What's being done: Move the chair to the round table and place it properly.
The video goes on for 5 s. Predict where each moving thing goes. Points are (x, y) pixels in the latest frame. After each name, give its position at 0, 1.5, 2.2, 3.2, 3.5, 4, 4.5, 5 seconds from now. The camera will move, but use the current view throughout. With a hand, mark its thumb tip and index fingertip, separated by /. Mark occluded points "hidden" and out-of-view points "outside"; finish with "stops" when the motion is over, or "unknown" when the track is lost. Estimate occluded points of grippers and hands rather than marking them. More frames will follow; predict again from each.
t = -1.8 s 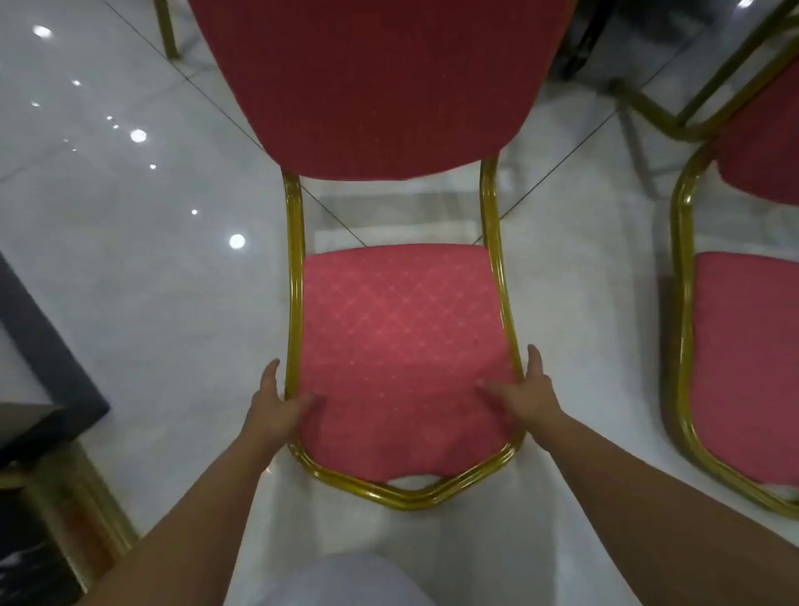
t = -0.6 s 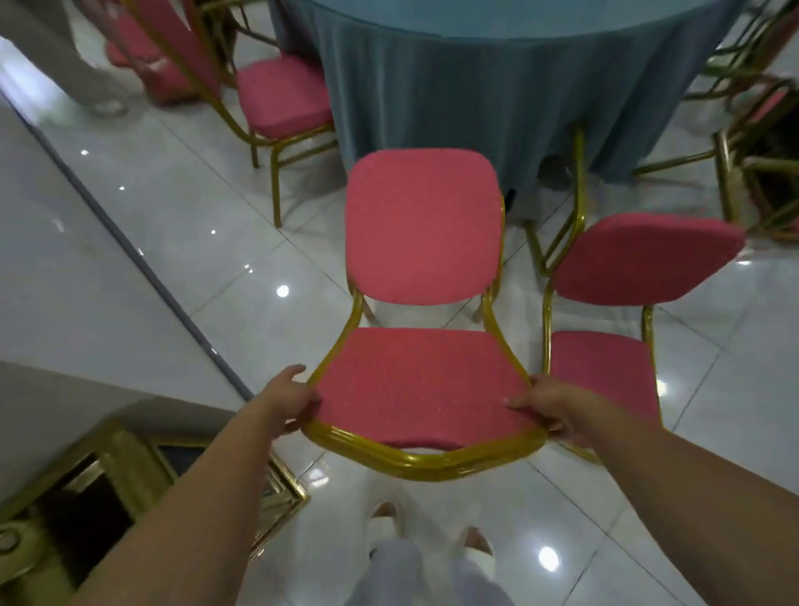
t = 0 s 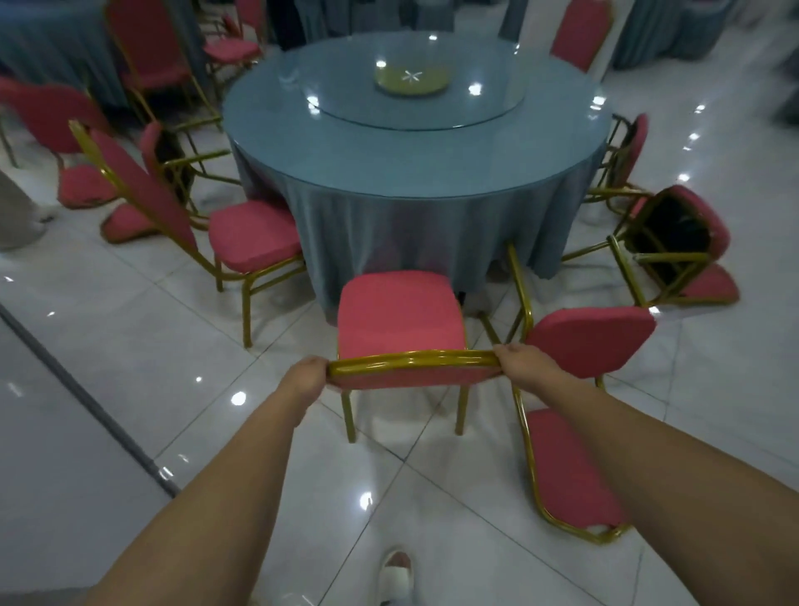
red banquet chair with gold frame: (402, 337) (548, 329) stops
red banquet chair with gold frame: (574, 419) (574, 419) (574, 419) (566, 422) (593, 427) (719, 407) (749, 324) (467, 292)
left hand: (324, 360)/(330, 367) (740, 435)/(687, 385) (734, 471)/(677, 445) (542, 487)/(526, 480) (571, 496)/(555, 485) (704, 481)/(686, 473) (779, 374)/(758, 375) outside
right hand: (498, 345)/(498, 359) outside outside (614, 467)/(624, 464) (654, 480)/(656, 470) outside outside outside

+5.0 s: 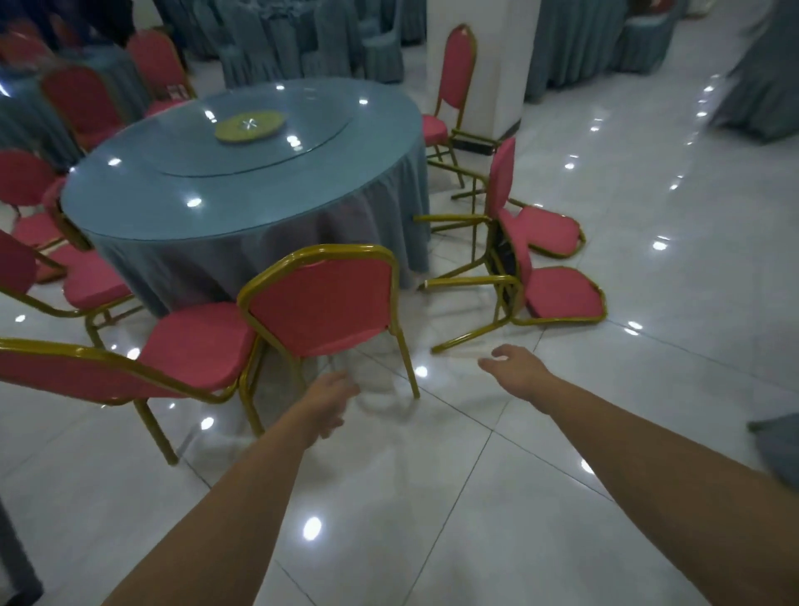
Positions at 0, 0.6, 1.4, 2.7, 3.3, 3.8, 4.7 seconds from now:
red banquet chair with gold frame: (524, 275) (524, 275) (524, 275) (524, 275) (524, 275) (524, 275) (589, 191)
left hand: (360, 385)/(349, 373) (531, 321)/(518, 310) (638, 232)/(626, 217) (615, 188)/(593, 197) (637, 251)/(625, 267) (586, 306)/(578, 323) (632, 217)/(623, 231)
right hand: (479, 357)/(492, 351) (644, 321)/(655, 323) (720, 232)/(731, 232) (624, 155)/(605, 156) (627, 212)/(610, 214) (570, 267)/(550, 261) (606, 179)/(598, 182)

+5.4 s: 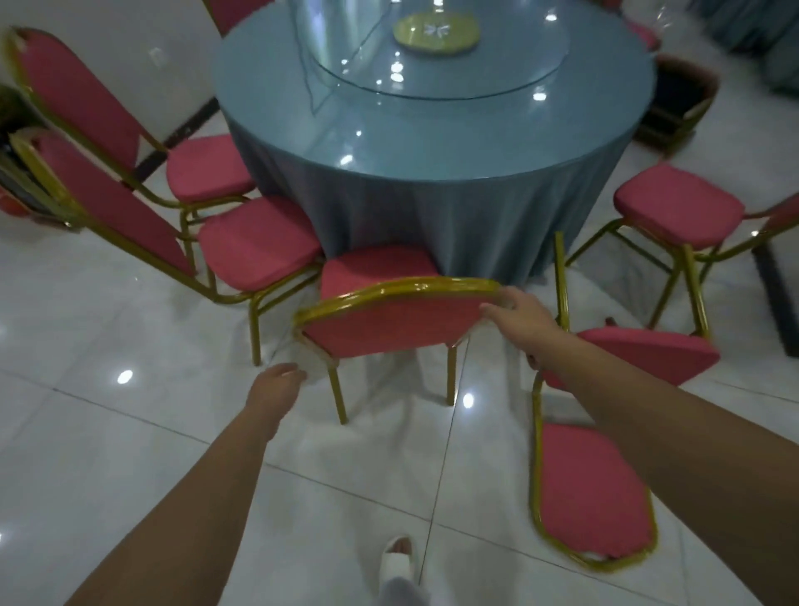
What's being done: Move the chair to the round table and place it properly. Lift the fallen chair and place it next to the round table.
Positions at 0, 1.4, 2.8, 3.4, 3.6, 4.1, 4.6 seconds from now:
red banquet chair with gold frame: (390, 310) (483, 294) (483, 294) (483, 294) (483, 294) (483, 294) hidden
red banquet chair with gold frame: (593, 431) (593, 431) (595, 444) (708, 401) (716, 343) (548, 270) (548, 270)
left hand: (304, 369)/(297, 367) (711, 583)/(661, 538) (557, 501)/(546, 477) (681, 449)/(671, 441) (733, 392)/(723, 401) outside outside
right hand: (481, 300)/(486, 297) outside (660, 526)/(660, 507) outside outside outside outside

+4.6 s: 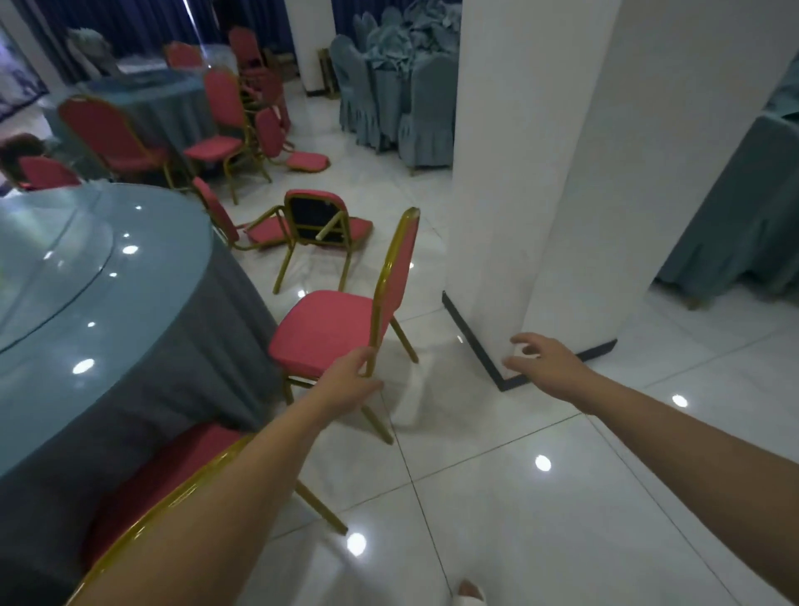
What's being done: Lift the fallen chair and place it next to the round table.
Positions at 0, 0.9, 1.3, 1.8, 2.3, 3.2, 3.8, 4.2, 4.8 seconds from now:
red banquet chair with gold frame: (322, 222) (322, 222) (322, 222) (322, 222) (322, 222) (322, 222) (322, 223) (324, 214) (330, 188)
left hand: (383, 380)/(377, 347) (381, 180)/(374, 183) (367, 189)/(357, 191) (334, 183)/(320, 188) (308, 180)/(296, 186) (284, 161)/(280, 165) (300, 202)/(291, 206) (302, 191)/(293, 197) (297, 174)/(293, 177)
right hand: (501, 359)/(508, 340) (432, 167)/(436, 164) (384, 172)/(382, 171) (346, 168)/(339, 169) (330, 166)/(326, 170) (329, 157)/(332, 161) (334, 205)/(341, 216) (339, 199)/(343, 205) (335, 178)/(347, 184)

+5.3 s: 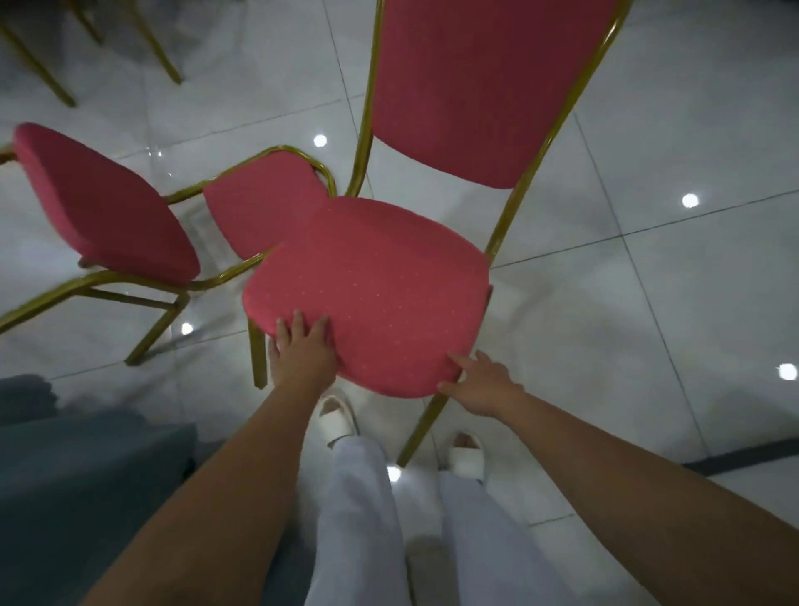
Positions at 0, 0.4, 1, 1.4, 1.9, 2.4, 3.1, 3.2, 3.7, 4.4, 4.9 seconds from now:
red banquet chair with gold frame: (393, 244) (381, 281) (323, 391) (344, 335) (347, 341) (330, 324) (325, 375) (319, 370) (282, 388) stops
left hand: (326, 333)/(323, 313) (309, 406)/(299, 384) (248, 246)/(175, 204) (312, 63)/(203, 101) (213, 103)/(186, 126) (97, 184)/(82, 218) (302, 64)/(273, 172) (183, 31)/(165, 122) outside (216, 51)/(224, 82) (279, 187)/(290, 209)
right hand: (433, 380)/(450, 348) (428, 396)/(432, 353) (475, 411)/(470, 288) (618, 109)/(574, 7) outside (144, 56)/(44, 97) (284, 105)/(241, 182) (254, 88)/(178, 176) outside outside (224, 129)/(219, 125)

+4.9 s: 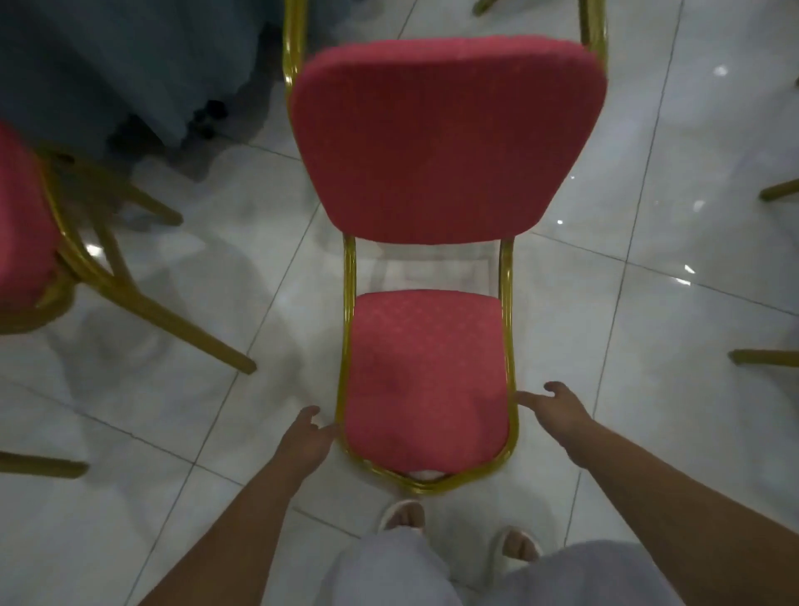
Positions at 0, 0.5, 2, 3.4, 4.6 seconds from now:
left hand: (345, 419)/(322, 408) (351, 402)/(346, 405) unknown
right hand: (508, 393)/(545, 386) (490, 382)/(493, 401) unknown

